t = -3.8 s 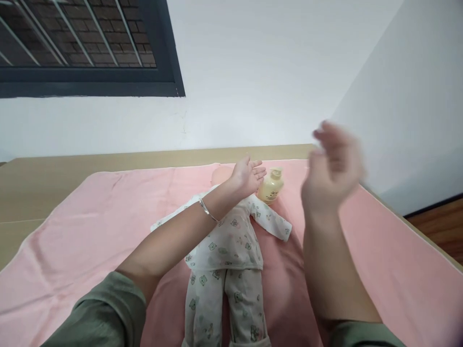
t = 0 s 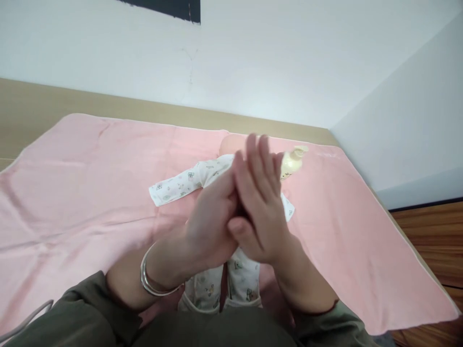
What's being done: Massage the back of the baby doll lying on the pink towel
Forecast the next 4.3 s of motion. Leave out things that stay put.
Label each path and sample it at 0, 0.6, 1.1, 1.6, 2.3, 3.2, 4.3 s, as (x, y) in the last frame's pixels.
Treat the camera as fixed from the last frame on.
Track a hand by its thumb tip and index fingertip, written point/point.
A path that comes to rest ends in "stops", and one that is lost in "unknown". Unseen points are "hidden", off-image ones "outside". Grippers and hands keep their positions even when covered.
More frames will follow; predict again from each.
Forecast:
baby doll in white patterned pajamas: (224, 227) (224, 227) (228, 218) stops
left hand: (231, 155)/(274, 148) (216, 146)/(225, 140) (221, 166)/(225, 160) (217, 165)/(223, 160) (220, 166)/(227, 160) (218, 165)/(226, 164) (221, 166)/(221, 161)
right hand: (236, 219)/(242, 141) (231, 171)/(227, 160) (234, 170)/(238, 154) (223, 181)/(219, 166) (234, 169)/(237, 154) (222, 183)/(220, 165) (228, 182)/(234, 164)

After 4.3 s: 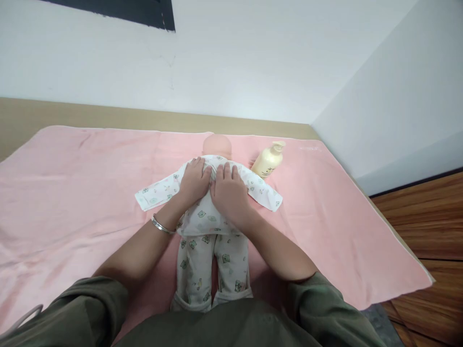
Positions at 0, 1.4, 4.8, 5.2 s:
left hand: (207, 166)/(208, 162) (216, 177)/(221, 177) (212, 172)/(213, 161) (213, 171)/(211, 167)
right hand: (214, 181)/(219, 164) (225, 168)/(227, 160) unknown

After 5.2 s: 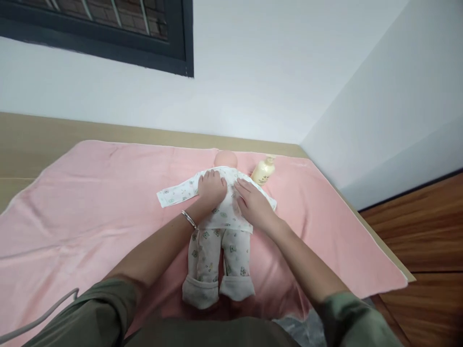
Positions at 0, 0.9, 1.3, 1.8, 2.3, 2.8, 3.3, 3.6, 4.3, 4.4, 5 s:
right hand: (240, 196)/(232, 189) (229, 178)/(231, 177) (231, 173)/(233, 174) (230, 177)/(230, 177) (231, 180)/(230, 181) (231, 186)/(228, 185) (227, 175)/(230, 172) (227, 175)/(230, 171) (227, 175)/(230, 176) stops

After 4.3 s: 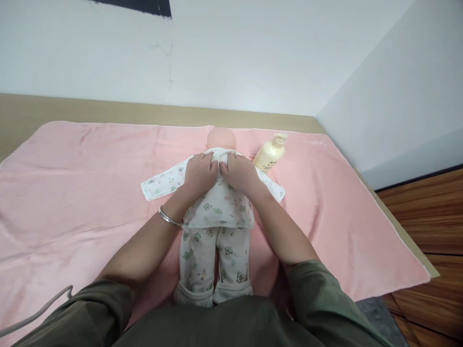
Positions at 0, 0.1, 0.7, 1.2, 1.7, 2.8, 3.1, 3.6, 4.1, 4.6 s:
right hand: (222, 160)/(228, 161) (222, 160)/(227, 160) (222, 161)/(227, 161) (221, 170)/(224, 165) (221, 166)/(228, 156) (224, 158)/(231, 155) (219, 162)/(230, 155) (218, 160)/(219, 156) (215, 167)/(219, 154) (217, 163)/(223, 152)

